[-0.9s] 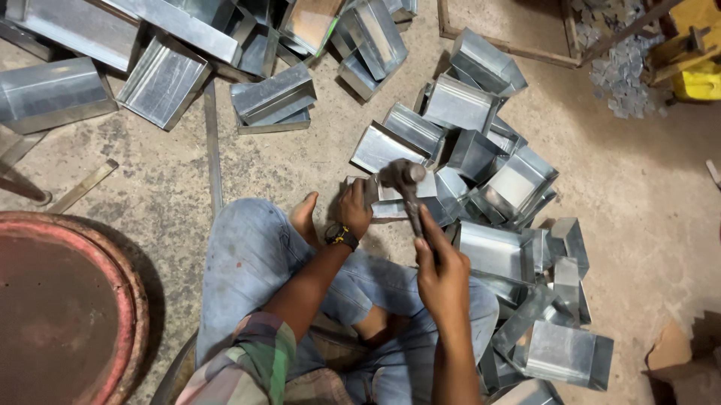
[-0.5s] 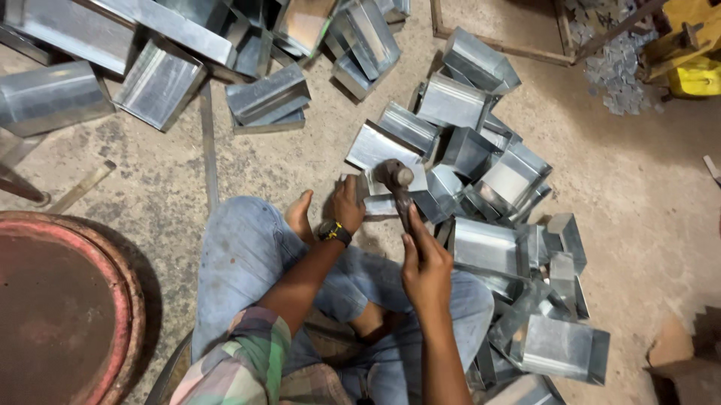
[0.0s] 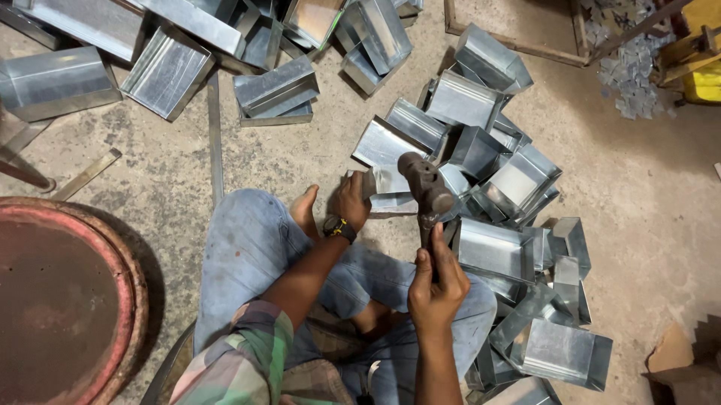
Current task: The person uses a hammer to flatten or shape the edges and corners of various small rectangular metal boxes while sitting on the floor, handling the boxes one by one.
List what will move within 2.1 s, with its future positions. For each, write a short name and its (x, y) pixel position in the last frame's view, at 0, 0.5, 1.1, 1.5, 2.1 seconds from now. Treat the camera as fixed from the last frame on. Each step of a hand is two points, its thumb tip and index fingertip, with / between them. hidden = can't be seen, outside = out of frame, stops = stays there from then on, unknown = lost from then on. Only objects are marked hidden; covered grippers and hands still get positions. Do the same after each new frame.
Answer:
ball-peen hammer: (428, 197) (425, 190) (443, 195) (489, 208) (440, 210)
rectangular sheet metal box: (385, 191) (387, 188) (384, 191) (385, 191) (375, 215)
left hand: (366, 198)/(362, 179) (364, 190)/(363, 169) (375, 184)/(383, 175) (374, 187)/(380, 176) (381, 195)/(369, 184)
right hand: (421, 246)/(433, 221) (423, 239)/(437, 213) (449, 234)/(467, 212) (463, 241)/(478, 225) (432, 251)/(445, 230)

